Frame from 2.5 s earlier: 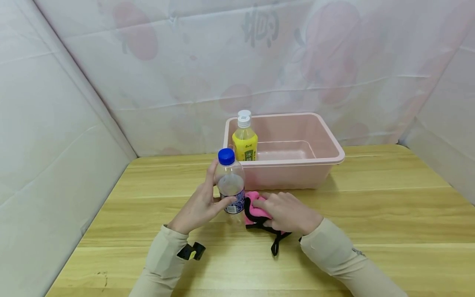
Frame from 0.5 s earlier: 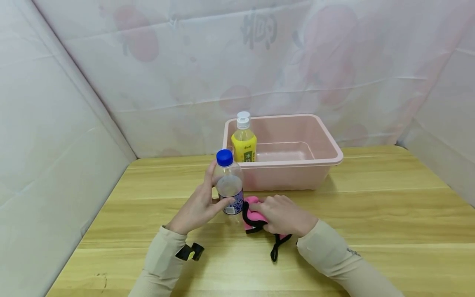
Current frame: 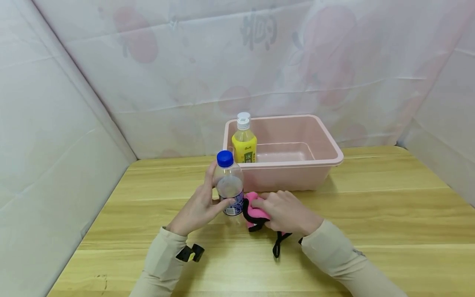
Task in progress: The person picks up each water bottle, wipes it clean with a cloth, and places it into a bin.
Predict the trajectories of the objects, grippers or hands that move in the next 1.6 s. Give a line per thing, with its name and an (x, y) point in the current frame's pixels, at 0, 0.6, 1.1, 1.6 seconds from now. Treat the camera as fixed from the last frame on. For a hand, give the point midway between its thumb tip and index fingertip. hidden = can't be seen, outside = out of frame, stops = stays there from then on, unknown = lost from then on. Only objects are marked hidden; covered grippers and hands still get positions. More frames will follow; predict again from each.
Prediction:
pink cloth with black trim: (256, 211) (256, 179) (257, 178) hidden
right hand: (267, 216) (266, 187) (266, 187) unknown

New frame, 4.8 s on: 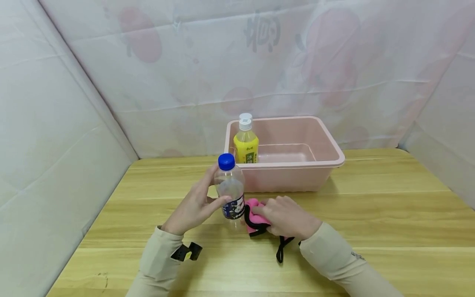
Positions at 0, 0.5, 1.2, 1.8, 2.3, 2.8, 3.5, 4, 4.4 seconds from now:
pink cloth with black trim: (257, 217) (258, 181) (258, 181) (258, 215) (258, 197) (257, 177) (256, 197) (259, 213) hidden
right hand: (270, 221) (267, 191) (267, 190) (272, 221) (268, 204) (268, 185) (264, 207) (272, 219) unknown

